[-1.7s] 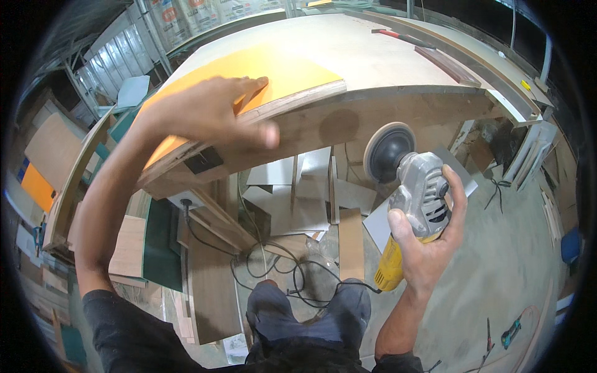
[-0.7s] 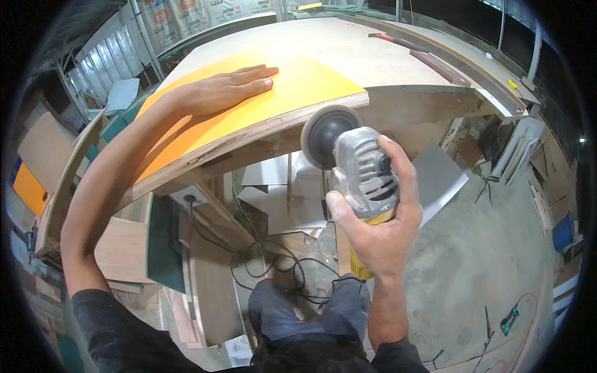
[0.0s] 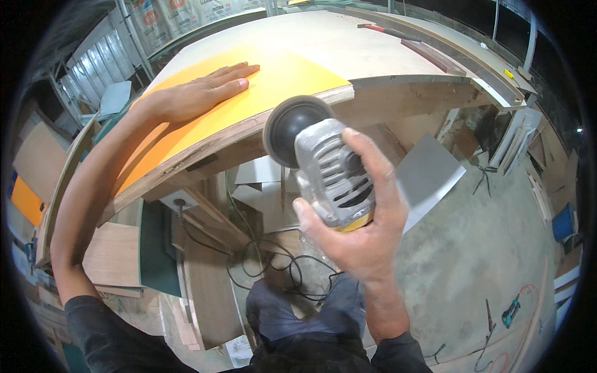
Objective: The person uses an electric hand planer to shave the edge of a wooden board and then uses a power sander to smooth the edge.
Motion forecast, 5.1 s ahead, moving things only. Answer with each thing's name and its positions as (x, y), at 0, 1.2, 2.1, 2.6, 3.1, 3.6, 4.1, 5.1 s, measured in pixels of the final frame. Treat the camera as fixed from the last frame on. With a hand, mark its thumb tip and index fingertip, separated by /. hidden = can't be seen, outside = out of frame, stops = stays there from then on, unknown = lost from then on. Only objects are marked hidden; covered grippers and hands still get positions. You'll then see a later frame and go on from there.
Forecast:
yellow and grey disc sander: (331, 175) (316, 173) (368, 158) (281, 191) (360, 170) (251, 208) (265, 205) (207, 229)
yellow laminated wooden board: (233, 103) hidden (233, 102) (227, 102) (219, 105) (211, 101) (212, 98) (195, 106)
right hand: (316, 202)/(354, 131) (309, 200)/(344, 126) (341, 181)/(384, 114) (274, 225)/(301, 151) (334, 195)/(379, 125) (243, 237)/(255, 171) (251, 230)/(275, 159) (203, 247)/(211, 184)

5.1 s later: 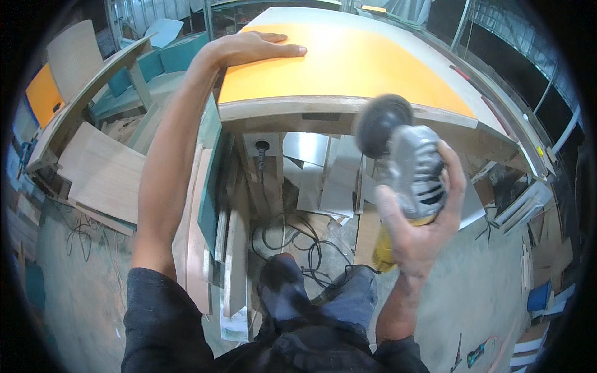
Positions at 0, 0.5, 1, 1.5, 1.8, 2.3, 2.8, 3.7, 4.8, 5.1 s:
yellow and grey disc sander: (410, 175) (398, 172) (382, 170) (350, 176) (291, 172) (303, 180) (329, 178) (280, 188) (413, 171) (349, 169)
yellow laminated wooden board: (340, 63) (345, 62) (347, 59) (345, 58) (345, 56) (350, 58) (352, 55) (345, 61) (342, 63) (340, 60)
left hand: (301, 57)/(280, 39) (306, 59)/(289, 40) (308, 58)/(292, 40) (308, 57)/(297, 40) (310, 56)/(300, 43) (310, 56)/(300, 42) (312, 56)/(299, 42) (308, 58)/(301, 44) (301, 56)/(291, 45) (292, 55)/(283, 44)
right hand: (386, 190)/(439, 143) (371, 186)/(426, 129) (357, 186)/(412, 127) (318, 192)/(378, 124) (274, 199)/(321, 114) (282, 195)/(336, 115) (300, 195)/(358, 126) (265, 210)/(306, 142) (387, 179)/(436, 130) (322, 195)/(375, 133)

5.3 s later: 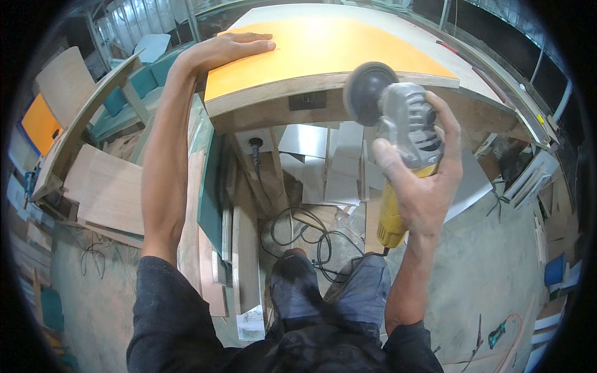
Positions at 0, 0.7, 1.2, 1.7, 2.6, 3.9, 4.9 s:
yellow and grey disc sander: (405, 135) (355, 134) (414, 127) (428, 131) (458, 122) (479, 119) (489, 148)
yellow laminated wooden board: (319, 48) (317, 46) (322, 47) (330, 55) (330, 57) (341, 53) (380, 44)
left hand: (272, 50)/(263, 40) (267, 49)/(261, 40) (264, 51)/(257, 41) (346, 46)/(332, 32) (344, 48)/(333, 31) (338, 45)/(325, 34) (377, 62)/(366, 48)
right hand: (379, 149)/(419, 94) (345, 161)/(384, 93) (392, 145)/(430, 90) (406, 151)/(439, 102) (442, 134)/(468, 97) (464, 126)/(483, 98) (475, 154)/(499, 129)

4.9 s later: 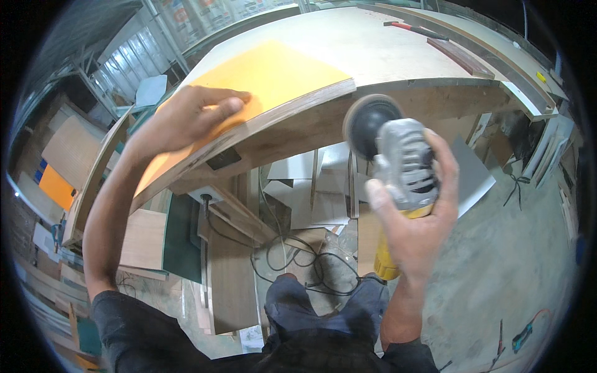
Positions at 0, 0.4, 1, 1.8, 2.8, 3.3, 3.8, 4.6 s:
yellow and grey disc sander: (403, 172) (396, 211) (284, 208) (298, 202) (295, 200) (288, 207) (305, 215) (219, 227)
yellow laminated wooden board: (244, 86) (216, 108) (211, 114) (215, 109) (215, 111) (196, 124) (180, 129) (188, 133)
left hand: (237, 115)/(239, 95) (215, 157)/(226, 123) (195, 175)/(191, 140) (190, 177)/(189, 144) (190, 180)/(189, 146) (199, 173)/(197, 143) (191, 175)/(190, 144) (142, 202)/(144, 173)
right hand: (376, 187)/(421, 134) (368, 227)/(423, 172) (278, 232)/(299, 168) (294, 221)/(323, 157) (291, 224)/(313, 161) (273, 225)/(299, 159) (286, 222)/(322, 160) (223, 242)/(216, 190)

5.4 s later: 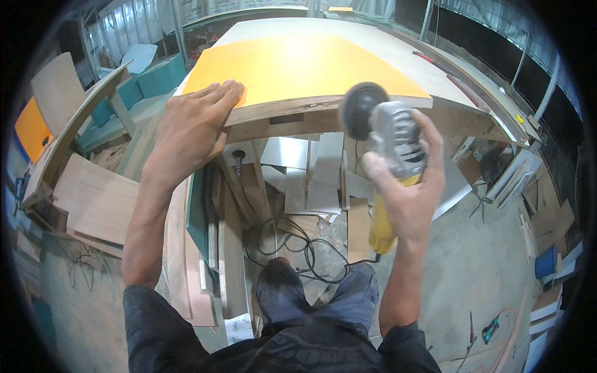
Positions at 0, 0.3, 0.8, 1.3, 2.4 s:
yellow and grey disc sander: (394, 147) (377, 150) (335, 158) (408, 148) (441, 150)
yellow laminated wooden board: (300, 68) (297, 70) (302, 66) (310, 66) (322, 68)
left hand: (210, 129)/(240, 84) (210, 127)/(237, 85) (220, 124)/(239, 87) (226, 119)/(242, 89) (224, 125)/(240, 86)
right hand: (372, 160)/(407, 112) (356, 163)/(394, 112) (318, 182)/(354, 122) (388, 164)/(422, 118) (423, 165)/(454, 128)

